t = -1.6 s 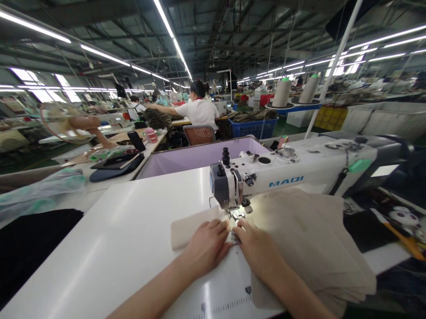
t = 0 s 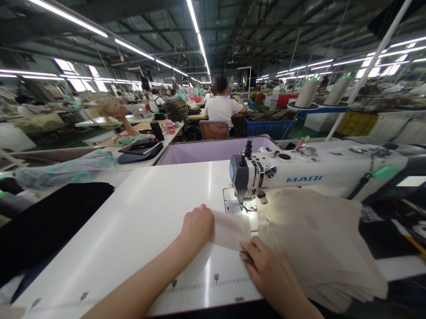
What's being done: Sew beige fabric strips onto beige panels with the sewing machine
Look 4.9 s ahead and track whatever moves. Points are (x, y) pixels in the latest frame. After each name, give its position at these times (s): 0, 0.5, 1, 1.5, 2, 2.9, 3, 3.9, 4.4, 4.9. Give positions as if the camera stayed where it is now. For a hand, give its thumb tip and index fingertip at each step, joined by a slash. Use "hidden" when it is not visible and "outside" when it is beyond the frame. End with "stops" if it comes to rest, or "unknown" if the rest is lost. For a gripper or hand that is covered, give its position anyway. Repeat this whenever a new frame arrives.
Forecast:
beige fabric piece: (226, 229) (209, 224) (210, 219) (210, 218) (210, 219) (213, 197) (212, 197) (238, 255) (210, 199) (210, 196)
small metal thread snips: (246, 258) (249, 249) (248, 240) (247, 239) (249, 244) (247, 228) (247, 231) (248, 240) stops
left hand: (206, 217)/(206, 220) (243, 232)/(248, 221) (243, 224)/(246, 214) (243, 225)/(247, 215) (241, 234)/(247, 224) (235, 216)/(243, 212) (234, 215)/(242, 208) (241, 231)/(247, 229) (235, 215)/(239, 206) (235, 210)/(238, 204)
right hand: (247, 257)/(239, 246) (251, 247)/(243, 242) (251, 240)/(243, 236) (252, 240)/(243, 236) (254, 245)/(243, 236) (250, 230)/(243, 227) (251, 232)/(244, 230) (254, 242)/(243, 234) (249, 240)/(241, 236) (247, 238)/(241, 235)

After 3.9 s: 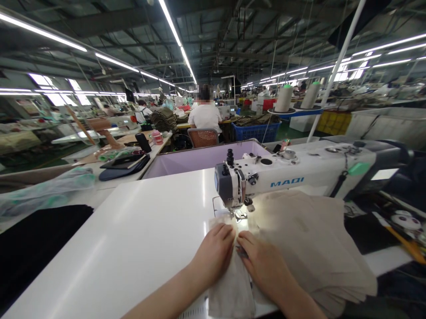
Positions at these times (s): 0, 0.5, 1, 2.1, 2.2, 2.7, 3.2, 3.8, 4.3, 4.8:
beige fabric piece: (232, 270) (200, 211) (200, 208) (232, 274) (232, 274) (232, 273) (232, 253) (227, 236) (215, 164) hidden
small metal thread snips: (241, 252) (240, 253) (238, 250) (241, 251) (240, 250) (240, 248) (240, 241) (247, 245) (287, 258) (266, 229)
left hand: (233, 243)/(239, 240) (226, 225)/(230, 216) (226, 220)/(229, 213) (232, 237)/(236, 230) (231, 238)/(236, 230) (232, 240)/(238, 233) (232, 240)/(234, 238) (237, 275)/(240, 253) (223, 224)/(227, 212) (225, 232)/(231, 220)
right hand: (247, 254)/(236, 246) (242, 252)/(234, 248) (240, 250)/(233, 247) (243, 250)/(235, 247) (243, 250)/(235, 247) (245, 251)/(236, 247) (245, 244)/(234, 237) (254, 246)/(240, 235) (276, 255)/(281, 261) (265, 228)/(265, 231)

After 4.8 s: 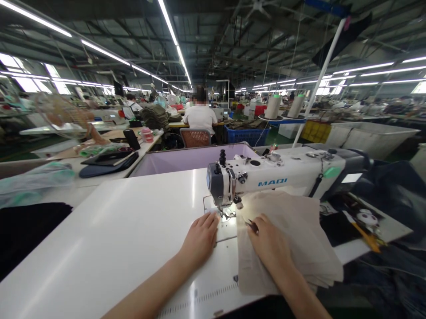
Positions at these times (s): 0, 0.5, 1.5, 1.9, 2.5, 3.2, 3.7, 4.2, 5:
beige fabric piece: (286, 233) (283, 233) (244, 254) (196, 276) (196, 253) (191, 266) (188, 263) (193, 263) (194, 255)
small metal thread snips: (253, 227) (251, 225) (224, 291) (232, 316) (237, 266) (240, 263) (241, 262) (243, 261) (238, 256)
left hand: (214, 230)/(220, 219) (213, 230)/(221, 220) (194, 262)/(208, 264) (141, 309)/(167, 300) (166, 255)/(160, 267) (157, 268)/(161, 256) (159, 267)/(170, 264) (160, 266)/(171, 266) (164, 259)/(166, 264)
right hand: (252, 226)/(251, 229) (249, 226)/(252, 227) (224, 292)/(217, 295) outside/(212, 311) (225, 263)/(227, 262) (224, 264)/(224, 262) unknown

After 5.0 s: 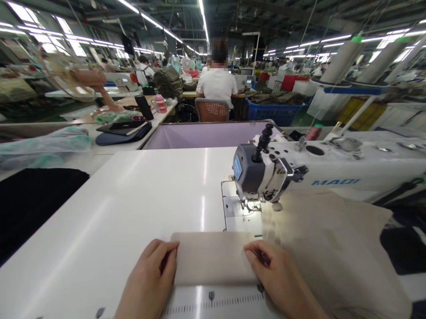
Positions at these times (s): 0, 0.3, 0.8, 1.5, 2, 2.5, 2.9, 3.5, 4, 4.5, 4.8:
beige fabric piece: (213, 258) (214, 259) (229, 214) (230, 207) (230, 205) (228, 201) (225, 184) (226, 184) (206, 227) (207, 221) (208, 206)
small metal thread snips: (262, 257) (257, 257) (247, 245) (246, 239) (246, 237) (247, 237) (248, 230) (248, 233) (253, 244) (250, 242) (247, 224)
left hand: (177, 248)/(179, 250) (178, 255)/(190, 245) (231, 204)/(230, 193) (235, 198)/(234, 191) (234, 197)/(233, 189) (242, 235)/(249, 234) (237, 218)/(246, 216) (237, 217)/(247, 210) (244, 251)/(247, 244) (244, 248)/(250, 242) (242, 224)/(243, 225)
right hand: (247, 251)/(242, 257) (252, 254)/(245, 259) (251, 244)/(241, 239) (248, 237)/(242, 235) (248, 237)/(242, 235) (253, 239)/(241, 226) (250, 231)/(241, 225) (252, 236)/(243, 228) (257, 247)/(243, 234) (256, 245)/(245, 238) (252, 228)/(242, 223)

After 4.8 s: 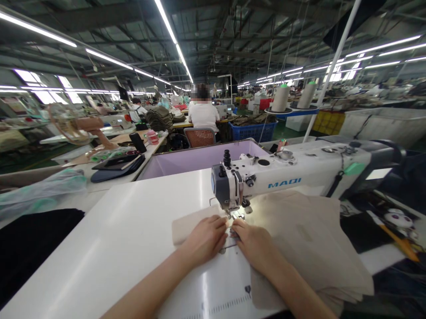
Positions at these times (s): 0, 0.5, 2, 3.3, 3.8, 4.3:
beige fabric piece: (198, 223) (197, 219) (194, 243) (200, 235) (200, 215) (199, 212)
small metal thread snips: (235, 235) (237, 247) (239, 260) (241, 259) (235, 236) (238, 240)
left hand: (229, 235)/(231, 236) (226, 228)/(230, 223) (228, 246)/(235, 231) (229, 253)/(237, 244) (224, 234)/(231, 233) (222, 231)/(233, 222)
right hand: (240, 237)/(231, 235) (240, 247)/(233, 244) (241, 260)/(231, 253) (243, 256)/(233, 250) (238, 238)/(231, 236) (239, 241)/(232, 239)

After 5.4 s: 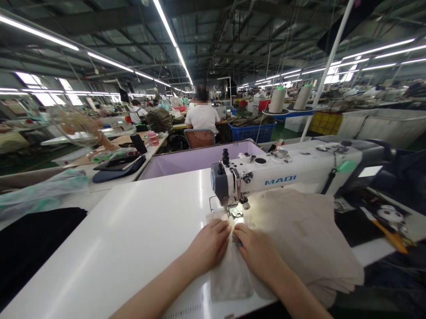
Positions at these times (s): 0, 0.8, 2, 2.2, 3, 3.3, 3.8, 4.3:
beige fabric piece: (229, 255) (226, 236) (217, 236) (204, 190) hidden hidden hidden hidden
beige fabric piece: (297, 234) (297, 234) (297, 234) (297, 234) (296, 236) (269, 249) (214, 268) (224, 272)
small metal thread snips: (237, 241) (239, 245) (264, 250) (271, 248) (280, 253) (244, 301) (258, 299) (273, 282)
left hand: (228, 239)/(235, 236) (226, 235)/(225, 215) (221, 265)/(222, 252) (206, 232)/(210, 219) (215, 238)/(225, 226) (231, 255)/(243, 254) (175, 309)/(192, 302) (199, 289)/(195, 317)
right hand: (242, 242)/(233, 238) (244, 246)/(233, 240) (262, 250)/(252, 241) (270, 247)/(260, 239) (278, 252)/(274, 256) (252, 297)/(244, 301) (249, 302)/(250, 312) (256, 278)/(260, 285)

